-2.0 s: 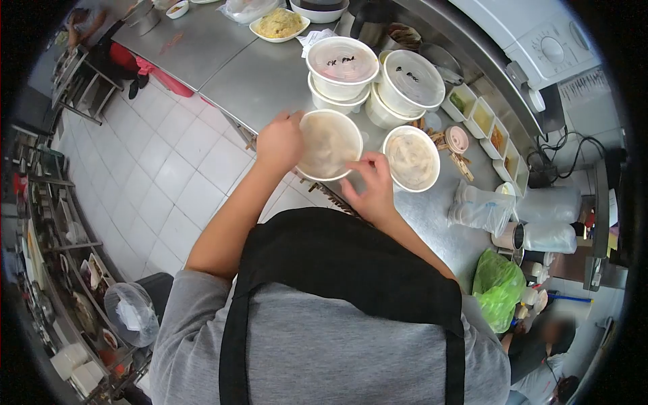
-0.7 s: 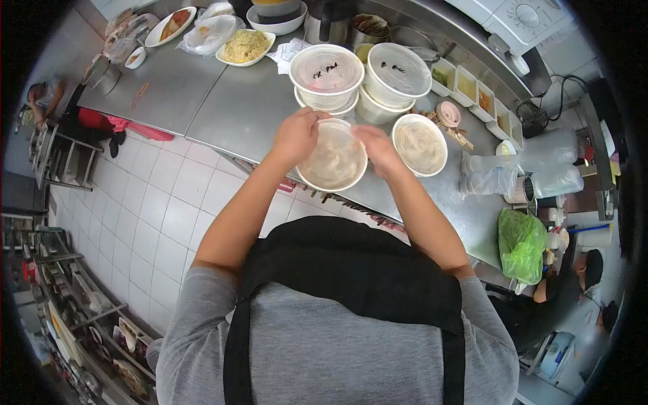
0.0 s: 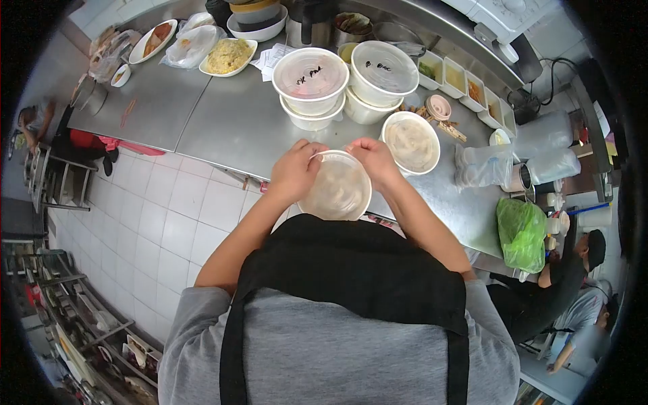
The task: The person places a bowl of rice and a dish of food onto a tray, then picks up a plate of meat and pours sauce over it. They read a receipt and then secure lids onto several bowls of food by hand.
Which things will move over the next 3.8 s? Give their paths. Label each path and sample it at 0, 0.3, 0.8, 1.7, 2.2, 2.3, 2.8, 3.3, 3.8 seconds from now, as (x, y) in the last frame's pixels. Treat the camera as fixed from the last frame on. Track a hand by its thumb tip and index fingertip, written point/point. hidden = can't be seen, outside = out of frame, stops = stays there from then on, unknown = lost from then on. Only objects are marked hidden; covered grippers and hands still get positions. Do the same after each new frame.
clear round plastic lid: (335, 186) (327, 176) (338, 181) (344, 181) (349, 186) (348, 188) (352, 191) stops
white paper bowl of food: (335, 187) (327, 177) (338, 182) (344, 183) (349, 187) (348, 190) (351, 193) stops
left hand: (316, 157)/(323, 151) (312, 145)/(318, 141) (322, 153)/(328, 144) (324, 158)/(329, 147) (339, 154)/(339, 151) (344, 156)/(350, 150) (347, 157)/(348, 154) stops
right hand: (346, 147)/(344, 152) (344, 144)/(346, 142) (366, 166)/(366, 158) (373, 170)/(374, 169) (370, 168)/(366, 166) (368, 168)/(365, 167) (369, 174)/(368, 169) (376, 171)/(375, 170) (379, 175)/(374, 161)

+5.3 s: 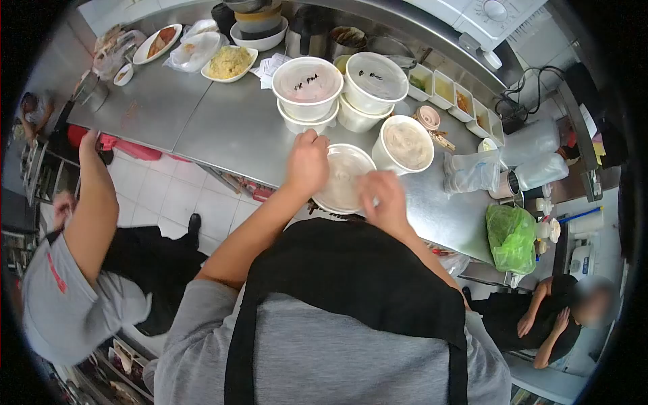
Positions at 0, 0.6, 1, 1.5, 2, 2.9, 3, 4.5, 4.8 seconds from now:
clear round plastic lid: (343, 178) (344, 164) (346, 164) (351, 162) (353, 160) (354, 160) (355, 161) (350, 154) (345, 155)
white paper bowl of food: (343, 180) (344, 167) (346, 167) (350, 165) (352, 165) (353, 164) (353, 164) (350, 156) (345, 157)
left hand: (325, 150)/(326, 146) (315, 148)/(311, 146) (320, 150)/(317, 148) (316, 169)/(320, 161) (321, 177)/(325, 161) (322, 174)/(330, 152) (321, 174)/(329, 153) (323, 176)/(324, 161) (325, 153)/(327, 141)
right hand: (360, 186)/(358, 175) (338, 205)/(338, 196) (338, 201)/(344, 197) (343, 199)/(350, 195) (354, 190)/(359, 188) (358, 188)/(363, 186) (352, 193)/(358, 190) (357, 195)/(361, 192) (352, 195)/(355, 191)

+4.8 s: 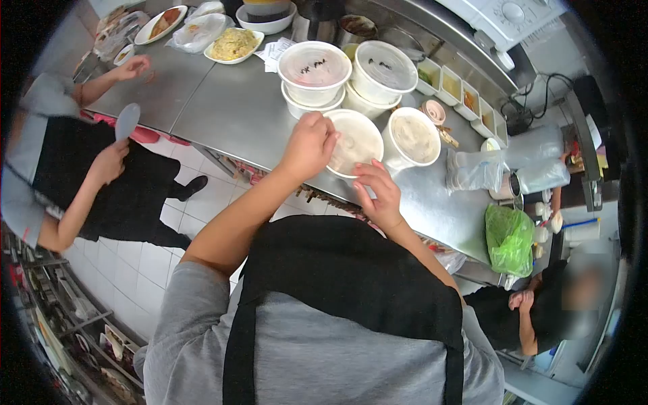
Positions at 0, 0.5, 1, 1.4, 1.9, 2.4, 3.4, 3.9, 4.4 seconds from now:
clear round plastic lid: (349, 143) (353, 164) (351, 180) (353, 183) (355, 184) (355, 187) (355, 193) (354, 188) (354, 178)
white paper bowl of food: (349, 145) (352, 166) (351, 182) (353, 184) (356, 183) (356, 187) (356, 192) (353, 187) (349, 163)
left hand: (328, 139)/(332, 127) (323, 146)/(333, 130) (328, 155)/(335, 144) (341, 154)/(344, 148) (343, 153)/(342, 149) (348, 157)/(350, 151) (348, 168)/(347, 159) (336, 157)/(335, 147) (335, 146)/(340, 135)
right hand: (355, 184)/(358, 181) (370, 152)/(368, 141) (367, 154)/(360, 145) (364, 157)/(359, 148) (364, 156)/(360, 151) (364, 162)/(359, 155) (366, 170)/(360, 157) (370, 163)/(364, 154) (370, 166)/(371, 144)

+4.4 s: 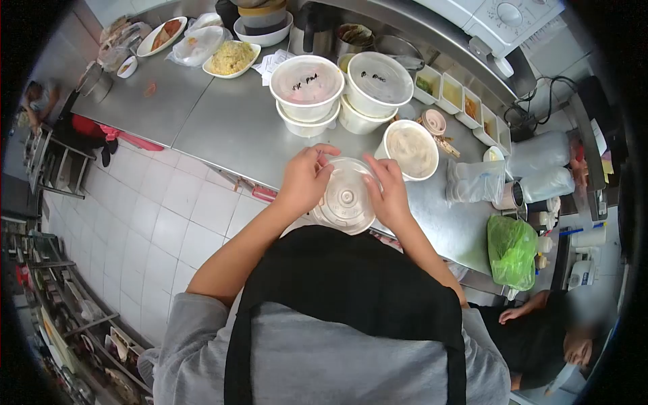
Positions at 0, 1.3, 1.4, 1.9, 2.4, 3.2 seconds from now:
clear round plastic lid: (346, 195) (371, 185) (371, 191) (376, 266) (348, 178) (341, 184)
left hand: (327, 164)/(332, 153) (361, 190)/(364, 177) (364, 202)/(366, 187) (345, 282)/(339, 261) (323, 145)/(324, 137) (310, 174)/(308, 165)
right hand: (362, 183)/(363, 161) (379, 189)/(383, 182) (376, 198)/(382, 190) (392, 294)/(418, 282) (375, 154)/(372, 146) (369, 194)/(375, 177)

